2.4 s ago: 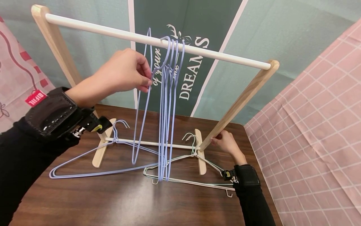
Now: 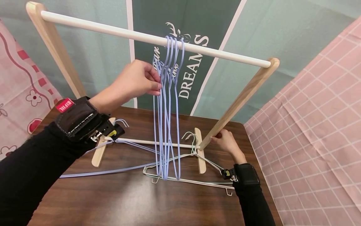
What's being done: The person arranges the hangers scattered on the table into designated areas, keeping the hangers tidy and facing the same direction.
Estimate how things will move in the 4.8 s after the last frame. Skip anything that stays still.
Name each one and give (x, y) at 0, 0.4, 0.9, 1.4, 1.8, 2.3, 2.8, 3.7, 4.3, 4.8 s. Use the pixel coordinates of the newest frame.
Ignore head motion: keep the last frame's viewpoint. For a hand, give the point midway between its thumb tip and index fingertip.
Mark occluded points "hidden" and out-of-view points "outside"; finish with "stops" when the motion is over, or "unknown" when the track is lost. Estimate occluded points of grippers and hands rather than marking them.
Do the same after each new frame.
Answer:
left hand: (162, 85) (162, 84) (162, 85) (161, 85) (157, 87) (148, 96) (135, 105) (118, 126) (113, 135) (111, 142)

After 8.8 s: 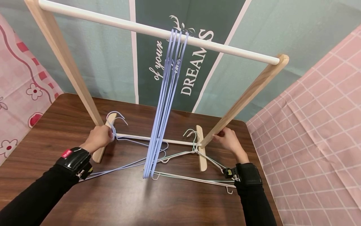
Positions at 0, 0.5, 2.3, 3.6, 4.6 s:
blue wire hanger: (111, 155) (111, 155) (112, 153) (113, 143) (117, 137)
left hand: (111, 139) (113, 141) (116, 141) (115, 130) (120, 127)

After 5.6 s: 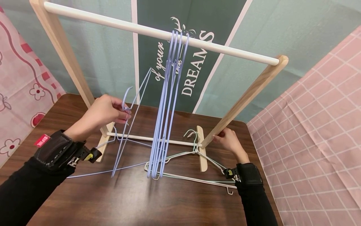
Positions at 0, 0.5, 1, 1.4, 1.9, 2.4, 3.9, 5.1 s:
blue wire hanger: (129, 121) (131, 117) (136, 112) (140, 105) (146, 98) (152, 93) (157, 107) (158, 112)
left hand: (131, 116) (133, 112) (140, 106) (145, 99) (153, 88) (160, 78) (164, 79) (153, 90)

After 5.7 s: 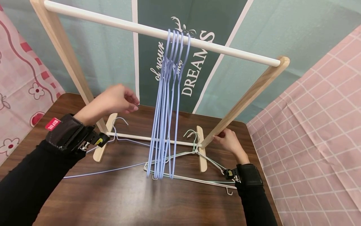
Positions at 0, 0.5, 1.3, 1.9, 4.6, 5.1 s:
left hand: (140, 107) (126, 125) (115, 143) (117, 139) (106, 145) unknown

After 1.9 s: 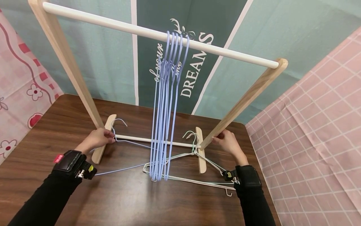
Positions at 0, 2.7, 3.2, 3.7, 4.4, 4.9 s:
blue wire hanger: (109, 158) (107, 159) (107, 155) (107, 151) (109, 147) (112, 142)
left hand: (116, 141) (105, 146) unknown

